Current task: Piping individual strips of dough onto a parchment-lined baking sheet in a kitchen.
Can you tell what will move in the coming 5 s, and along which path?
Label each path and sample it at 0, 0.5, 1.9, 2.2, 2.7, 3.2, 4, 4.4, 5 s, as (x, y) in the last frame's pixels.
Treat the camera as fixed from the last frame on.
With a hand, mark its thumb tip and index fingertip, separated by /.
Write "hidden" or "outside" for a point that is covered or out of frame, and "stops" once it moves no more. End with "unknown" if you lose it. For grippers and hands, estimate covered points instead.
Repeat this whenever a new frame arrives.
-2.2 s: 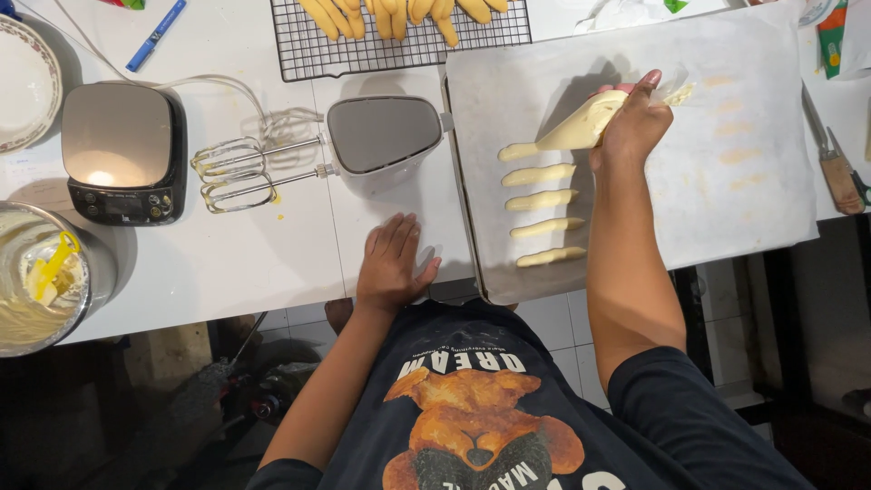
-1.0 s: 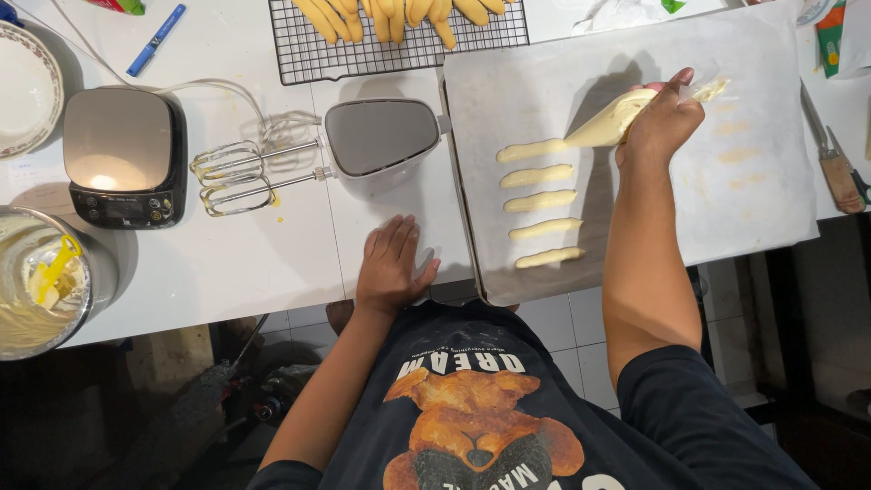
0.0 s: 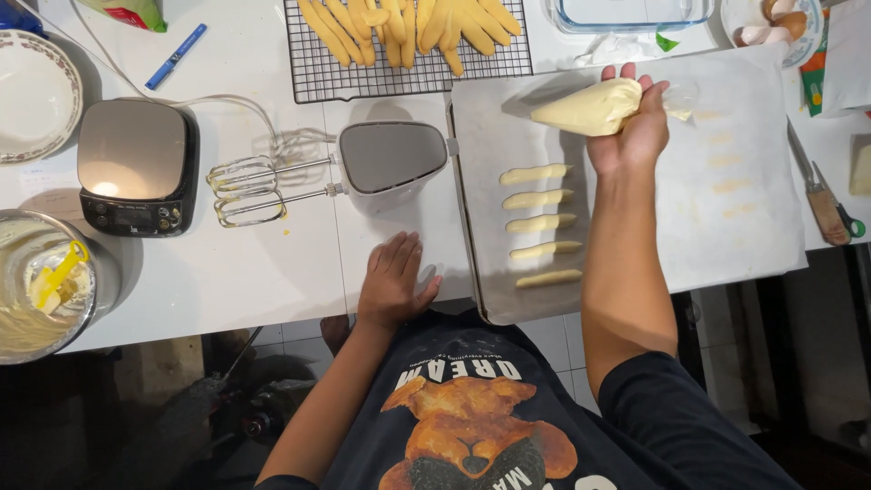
piping bag of pale yellow dough: (595, 109) (555, 121) (577, 122) (584, 120) (594, 120) (604, 121) (622, 119) (606, 86) (535, 103)
right hand: (665, 86)/(646, 80) (625, 73)/(591, 98) (649, 71)/(611, 98) (659, 72)/(622, 99) (669, 70)/(630, 99) (684, 70)/(643, 101) (706, 75)/(667, 103) (686, 37)/(661, 76) (602, 52)/(571, 83)

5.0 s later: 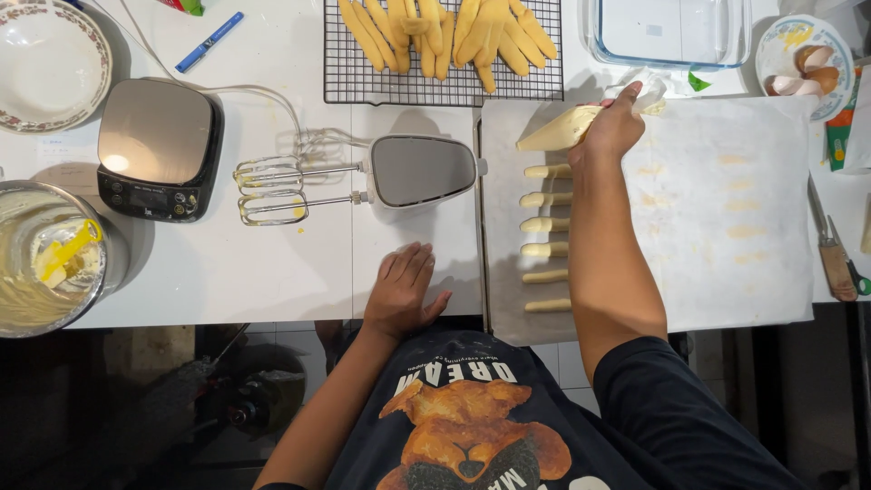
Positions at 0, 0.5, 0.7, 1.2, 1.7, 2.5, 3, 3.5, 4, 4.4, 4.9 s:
piping bag of pale yellow dough: (566, 128) (567, 129) (573, 129) (587, 130) (599, 130) (603, 131) (616, 133) (631, 136) (643, 137) (703, 145) (807, 314)
right hand: (640, 86)/(605, 112) (642, 85)/(608, 111) (649, 84)/(613, 111) (667, 89)/(631, 115) (681, 86)/(644, 118) (685, 89)/(647, 118) (699, 90)/(663, 121) (718, 94)/(681, 122) (729, 101)/(694, 125) (779, 128)/(744, 116) (867, 312)/(857, 275)

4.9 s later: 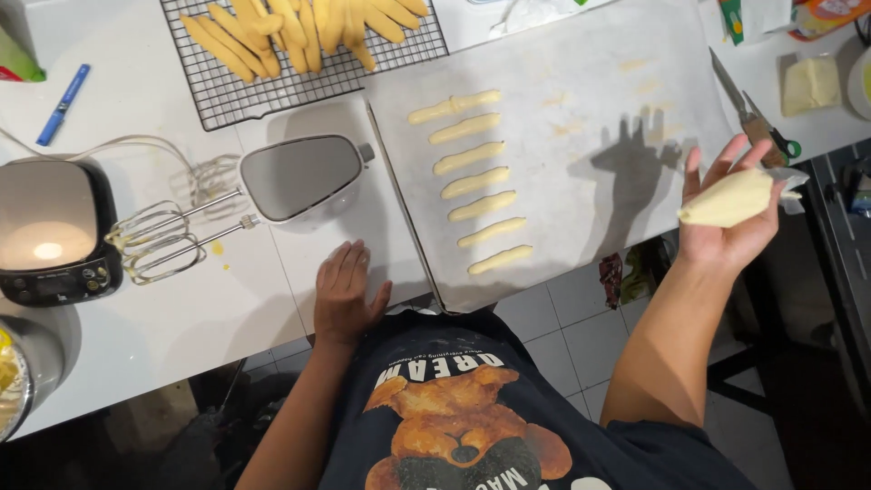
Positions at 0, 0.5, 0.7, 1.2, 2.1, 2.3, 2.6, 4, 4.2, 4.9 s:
piping bag of pale yellow dough: (732, 199) (727, 186) (674, 213) (626, 240) (597, 230) (595, 230) (599, 226) (630, 217) (634, 215) (669, 215)
right hand: (784, 180)/(767, 147) (821, 166)/(770, 183) (762, 193)/(718, 201) (706, 211)/(674, 238) (669, 203)/(644, 230) (666, 203)/(643, 228) (669, 202)/(653, 218) (698, 199)/(690, 205) (704, 199)/(692, 207) (746, 210)/(717, 226)

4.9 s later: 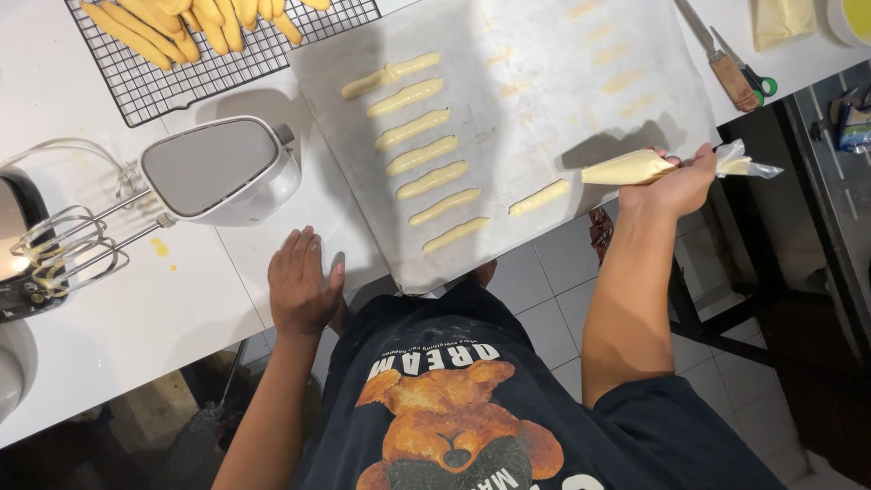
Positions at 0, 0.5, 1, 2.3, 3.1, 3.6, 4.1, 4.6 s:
piping bag of pale yellow dough: (634, 167) (550, 165) (546, 162) (574, 150) (590, 147) (608, 141) (612, 110) (553, 127)
right hand: (713, 153)/(685, 174) (615, 134)/(621, 142) (611, 130)/(619, 135) (644, 118)/(647, 126) (662, 114)/(664, 121) (691, 101)/(654, 131) (667, 80)/(671, 94) (626, 64)/(601, 98)

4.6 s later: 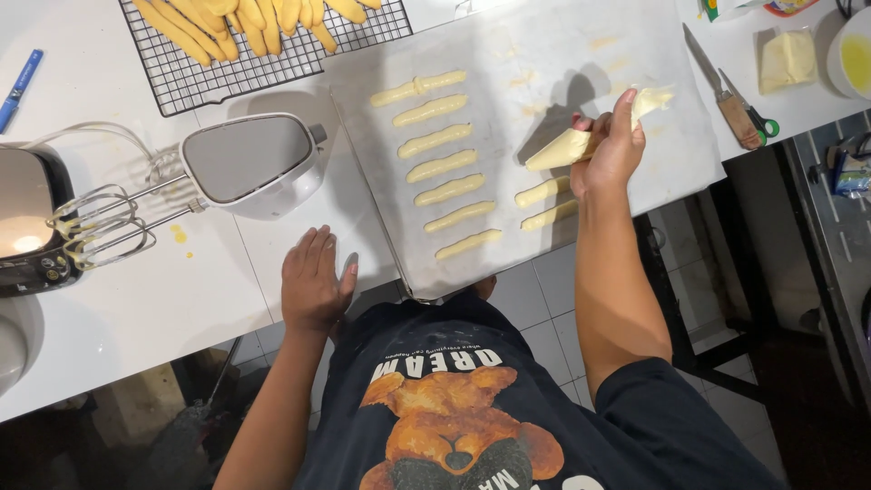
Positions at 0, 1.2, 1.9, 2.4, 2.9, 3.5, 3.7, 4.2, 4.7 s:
piping bag of pale yellow dough: (568, 147) (558, 154) (578, 149) (590, 144) (641, 110) (538, 135) (531, 138) (531, 137) (541, 135)
right hand: (641, 93)/(615, 123) (614, 110)/(601, 123) (633, 105)/(620, 115) (646, 97)/(633, 107) (686, 69)/(696, 93) (602, 68)/(581, 96) (585, 70)/(563, 103) (581, 77)/(566, 95) (595, 74)/(576, 86)

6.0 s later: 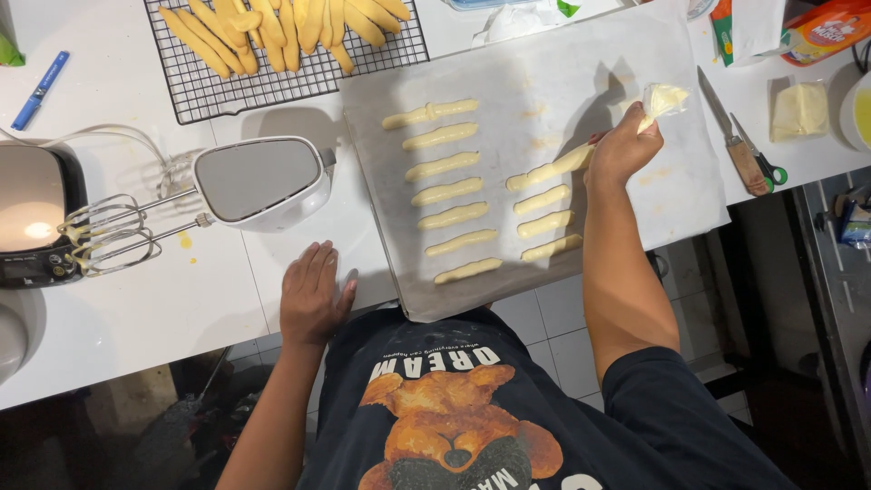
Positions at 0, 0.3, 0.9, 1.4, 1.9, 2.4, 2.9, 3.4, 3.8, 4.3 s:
piping bag of pale yellow dough: (577, 157) (585, 156) (553, 138) (527, 145) (541, 144) (563, 138) (577, 136) (556, 118) (520, 129) (524, 130)
right hand: (638, 105)/(620, 111) (646, 104)/(627, 109) (614, 79)/(598, 96) (575, 91)/(559, 103) (600, 90)/(582, 100) (627, 90)/(612, 96) (643, 88)/(630, 95) (625, 59)/(609, 67) (574, 75)/(564, 85) (583, 74)/(574, 82)

